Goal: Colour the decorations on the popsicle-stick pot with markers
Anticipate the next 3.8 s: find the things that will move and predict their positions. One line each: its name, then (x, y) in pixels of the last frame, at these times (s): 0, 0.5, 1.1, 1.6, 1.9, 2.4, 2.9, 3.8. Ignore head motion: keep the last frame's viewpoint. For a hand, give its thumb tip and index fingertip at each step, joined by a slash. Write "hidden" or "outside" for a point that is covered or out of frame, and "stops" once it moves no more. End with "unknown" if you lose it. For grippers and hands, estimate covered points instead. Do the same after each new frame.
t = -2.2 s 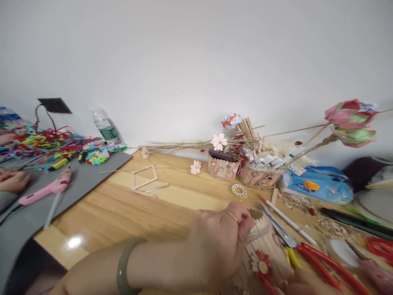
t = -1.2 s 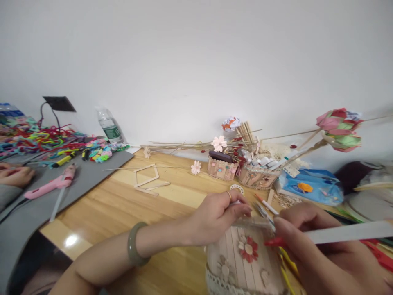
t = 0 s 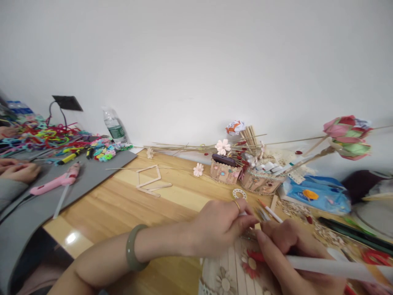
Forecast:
white marker with red tip: (325, 266) (327, 268) (328, 268) (324, 272) (324, 271) (322, 272) stops
right hand: (257, 226)/(283, 267) (259, 227)/(285, 266) (257, 228)/(285, 268) (256, 230)/(282, 270) (254, 229)/(280, 267) (257, 231)/(283, 270) (256, 233)/(281, 272) (251, 233)/(275, 268)

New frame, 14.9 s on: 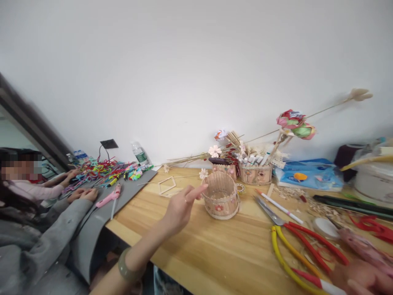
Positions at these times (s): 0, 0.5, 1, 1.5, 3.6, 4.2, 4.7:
lace-trimmed popsicle-stick pot: (221, 199) (220, 196) (229, 205) (231, 211) (224, 209) stops
white marker with red tip: hidden hidden hidden (293, 202) (252, 211) stops
left hand: (195, 197)/(207, 193) (210, 201)/(213, 199) (221, 189)/(221, 192) (225, 198)/(225, 204) (226, 188)/(222, 200) stops

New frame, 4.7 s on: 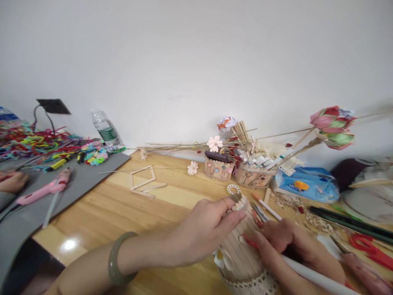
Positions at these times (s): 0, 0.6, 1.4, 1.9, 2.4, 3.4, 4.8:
white marker with red tip: (301, 269) (299, 267) (298, 268) (298, 268) (301, 268) (303, 269) (309, 274)
right hand: (254, 234)/(273, 260) (252, 235)/(274, 260) (254, 233)/(278, 261) (253, 234)/(273, 259) (253, 233)/(278, 262) (254, 232)/(275, 257) (256, 233)/(284, 264)

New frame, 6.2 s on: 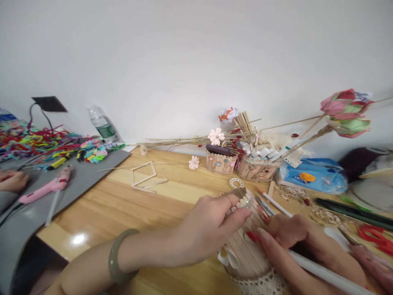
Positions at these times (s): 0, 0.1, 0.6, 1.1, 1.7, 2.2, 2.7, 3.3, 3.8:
left hand: (247, 209)/(242, 223) (247, 209)/(241, 224) (248, 211)/(234, 225) stops
right hand: (257, 234)/(283, 259) (257, 234)/(283, 259) (255, 235)/(281, 260) (256, 237)/(281, 261) (254, 237)/(282, 261) (254, 237)/(283, 263) (257, 238)/(285, 267) (259, 235)/(288, 266) (261, 235)/(293, 267)

